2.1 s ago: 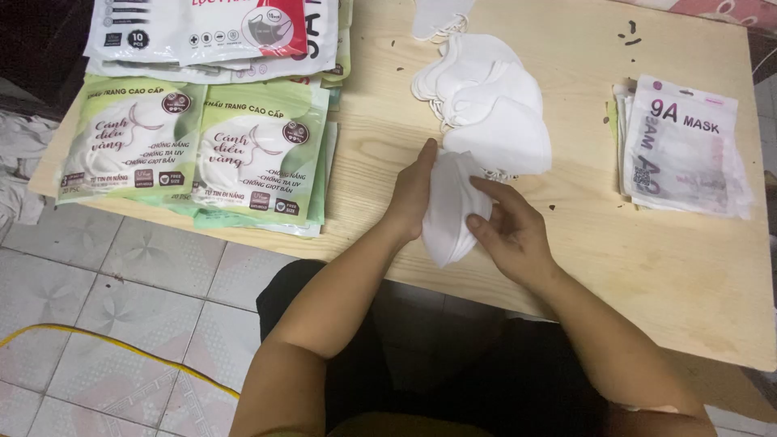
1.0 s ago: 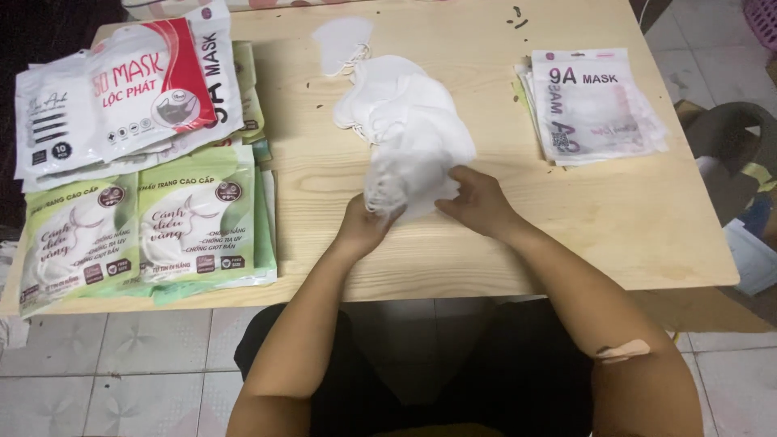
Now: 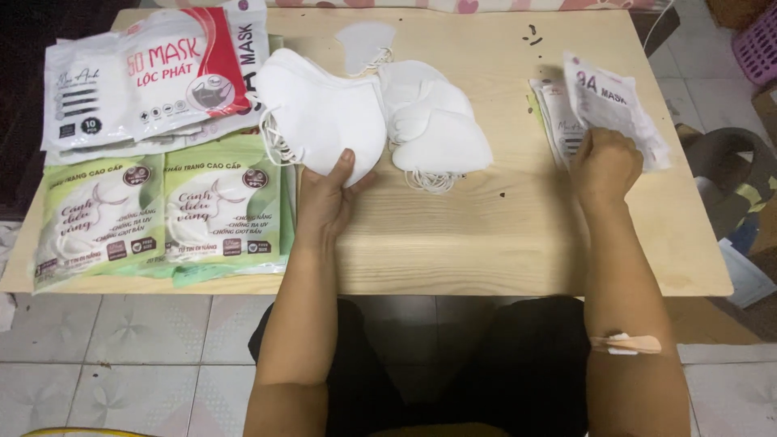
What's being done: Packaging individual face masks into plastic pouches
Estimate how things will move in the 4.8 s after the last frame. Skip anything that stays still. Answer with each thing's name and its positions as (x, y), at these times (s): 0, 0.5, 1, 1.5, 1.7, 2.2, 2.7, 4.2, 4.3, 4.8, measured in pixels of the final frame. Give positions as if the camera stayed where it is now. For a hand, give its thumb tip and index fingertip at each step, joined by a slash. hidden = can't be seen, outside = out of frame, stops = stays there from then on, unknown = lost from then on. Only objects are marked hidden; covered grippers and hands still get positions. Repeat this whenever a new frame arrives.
stack of white face masks: (323, 115) (316, 117) (316, 119) (316, 120) (316, 119) (375, 132) (428, 205) (477, 222) (477, 223) (454, 216)
clear pouch with purple 9A MASK print: (611, 109) (599, 125) (594, 127) (587, 113) (486, 173) (400, 220) (400, 220) (398, 195) stops
left hand: (351, 152)/(334, 129) (345, 153)/(326, 129) (345, 156)/(331, 134) (344, 148)/(332, 145) (348, 148)/(335, 145) (398, 169)/(378, 163) (424, 203)/(396, 161) (424, 222)/(418, 189) (429, 228)/(427, 189) (426, 225)/(429, 189)
right hand: (590, 134)/(592, 143) (560, 154)/(572, 156) (544, 180)/(569, 148) (574, 141)/(580, 140) (475, 166)/(475, 135) (425, 197)/(410, 177) (450, 209)/(443, 189) (493, 220)/(484, 199) (491, 223)/(481, 200) (464, 222)/(462, 198)

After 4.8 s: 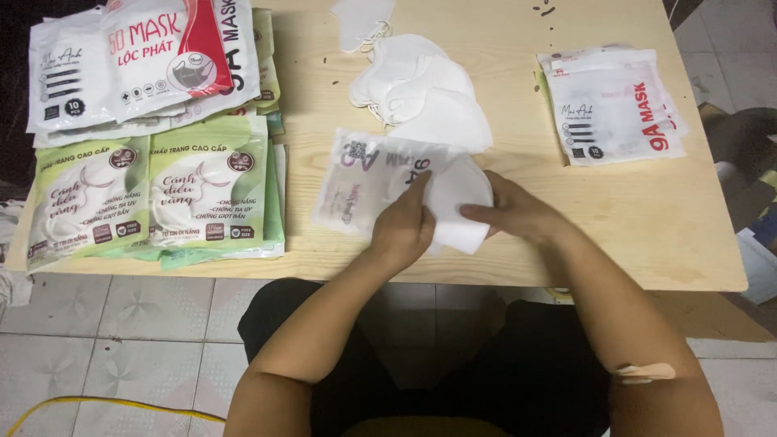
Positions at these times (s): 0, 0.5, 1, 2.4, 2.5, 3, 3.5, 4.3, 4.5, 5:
stack of white face masks: (452, 203) (398, 201) (381, 213) (431, 214) (435, 215) (478, 161) (415, 197) (88, 218) (84, 210) (86, 211)
clear pouch with purple 9A MASK print: (382, 185) (397, 193) (396, 209) (432, 197) (436, 199) (482, 142) (412, 195) (68, 215) (74, 204) (83, 204)
left hand: (421, 211)/(425, 173) (449, 226)/(450, 193) (423, 196)/(419, 171) (387, 170)/(386, 174) (386, 170)/(384, 172) (415, 209)/(400, 173) (407, 247)/(426, 234) (72, 261)/(93, 224) (82, 247)/(98, 212) (142, 285)/(86, 209)
right hand: (461, 209)/(461, 183) (447, 215)/(453, 209) (440, 220)/(429, 195) (464, 167)/(468, 151) (466, 164)/(468, 150) (539, 117)/(532, 113) (477, 143)/(457, 145) (488, 151)/(459, 156) (486, 156)/(460, 159) (478, 161)/(463, 163)

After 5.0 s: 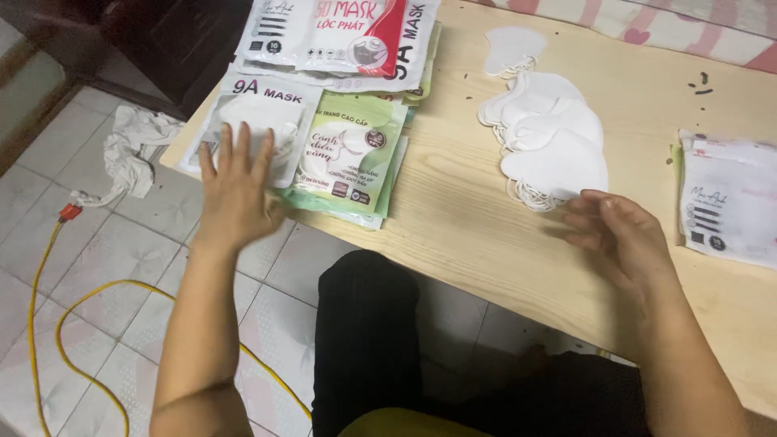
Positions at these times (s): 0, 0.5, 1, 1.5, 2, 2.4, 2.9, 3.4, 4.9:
small bunch of white face masks: (556, 166) (556, 166) (547, 173) (538, 195) (511, 232) (508, 239) (507, 242) (502, 247) (513, 230)
white face mask: hidden hidden hidden (570, 122) (570, 122) (570, 122) (570, 122) (570, 122) (559, 150)
left hand: (281, 203)/(273, 129) (525, 203)/(534, 172) (507, 168)/(508, 156) (499, 154)/(499, 141) (523, 188)/(529, 193) (520, 193)/(527, 201) (523, 189)/(528, 197) (520, 195)/(521, 202) (516, 189)/(514, 187)
right hand: (605, 201)/(585, 199) (582, 178)/(601, 163) (576, 172)/(594, 161) (575, 181)/(581, 167) (538, 201)/(542, 183) (534, 206)/(537, 192) (535, 203)/(530, 196) (535, 210)/(532, 209) (572, 175)/(608, 149)

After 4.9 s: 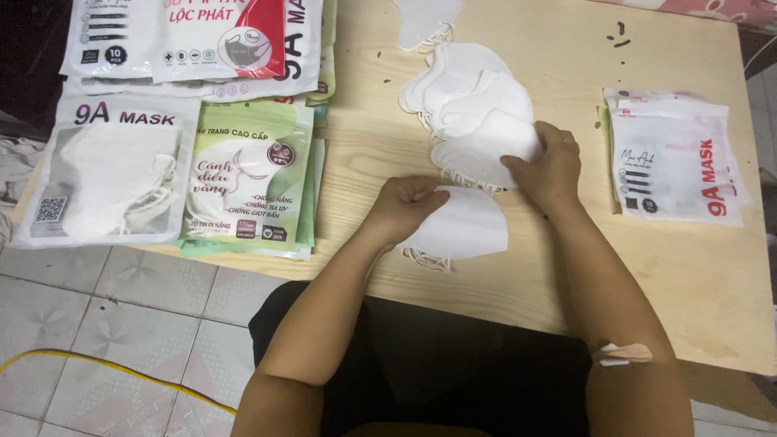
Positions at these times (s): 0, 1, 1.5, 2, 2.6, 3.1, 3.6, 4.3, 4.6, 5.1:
small bunch of white face masks: (456, 226) (416, 185) (429, 206) (446, 211) (433, 201) (410, 175) (440, 208) (433, 199) (435, 200) (426, 195)
white face mask: (489, 148) (507, 159) (464, 207) (448, 209) hidden hidden hidden hidden hidden hidden
white face mask: hidden hidden hidden (488, 147) (489, 164) (500, 158) (453, 202) hidden hidden hidden
white face mask: hidden hidden hidden hidden hidden hidden (491, 146) (495, 166) (495, 166) (489, 164)
left hand: (451, 195)/(449, 189) (400, 158)/(410, 152) (421, 168)/(434, 163) (430, 176)/(439, 169) (421, 170)/(431, 163) (390, 154)/(399, 145) (429, 169)/(439, 163) (423, 170)/(433, 162) (423, 169)/(433, 163) (416, 167)/(426, 159)
right hand: (507, 161)/(540, 128) (569, 133)/(564, 133) (500, 175)/(498, 165) (495, 168)/(491, 165) (518, 174)/(528, 156) (535, 148)/(552, 135) (476, 182)/(476, 175) (514, 173)/(535, 149) (515, 171)/(529, 154) (521, 164)/(525, 147)

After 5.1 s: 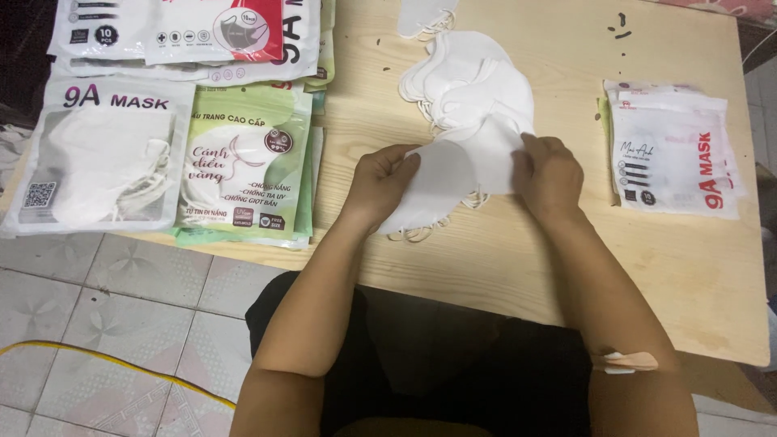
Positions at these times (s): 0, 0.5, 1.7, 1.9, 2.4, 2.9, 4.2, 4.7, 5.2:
small bunch of white face masks: (427, 186) (422, 179) (439, 195) (441, 197) (437, 188) (439, 200) (435, 188) (428, 183) (418, 176)
white face mask: (490, 155) (504, 141) hidden hidden hidden hidden hidden hidden hidden
white face mask: hidden hidden (495, 149) (494, 148) (522, 127) (456, 197) hidden hidden hidden
white face mask: hidden hidden hidden hidden hidden (490, 127) (500, 145) (500, 140) (493, 169)
left hand: (417, 157)/(428, 149) (409, 151)/(419, 143) (425, 163)/(433, 152) (412, 165)/(417, 142) (415, 174)/(431, 160) (437, 162)/(440, 164) (419, 158)/(426, 164) (408, 156)/(417, 159) (402, 151)/(408, 151)
right hand: (522, 156)/(527, 139) (557, 132)/(557, 126) (515, 154)/(526, 139) (512, 161)/(536, 135) (580, 123)/(580, 121) (485, 168)/(483, 162) (529, 149)/(535, 139) (548, 127)/(546, 126) (552, 128)/(557, 124)

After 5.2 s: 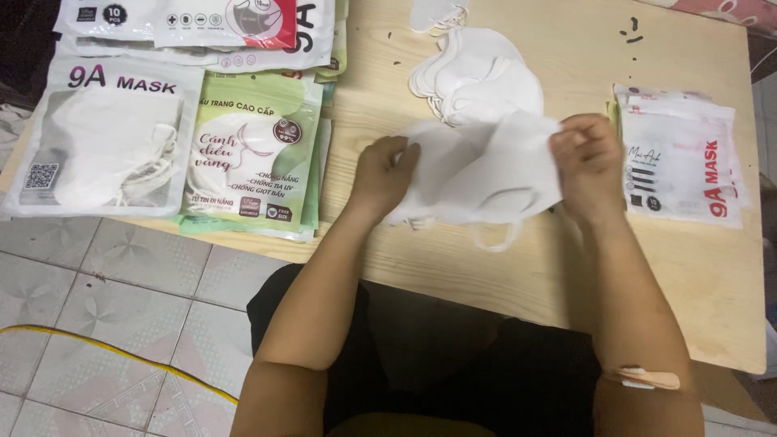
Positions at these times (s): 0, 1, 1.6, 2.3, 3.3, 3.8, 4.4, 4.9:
small bunch of white face masks: (427, 174) (435, 190) (450, 193) (436, 187) (438, 194) (427, 189) (440, 197) (443, 196)
white face mask: (504, 170) (484, 184) hidden hidden hidden hidden hidden hidden
white face mask: hidden hidden (496, 144) (546, 125) hidden hidden hidden hidden
white face mask: hidden hidden hidden hidden (491, 142) (517, 145) (449, 188) hidden
left hand: (412, 147)/(418, 148) (432, 155)/(438, 165) (433, 158)/(440, 161) (416, 176)/(437, 167) (426, 163)/(429, 165) (413, 152)/(417, 157) (429, 156)/(433, 164) (424, 165)/(426, 164)
right hand: (565, 131)/(570, 126) (544, 147)/(546, 139) (524, 140)/(526, 137) (587, 117)/(599, 118) (507, 159)/(543, 132) (549, 135)/(563, 123) (468, 180)/(473, 157) (511, 153)/(543, 129)

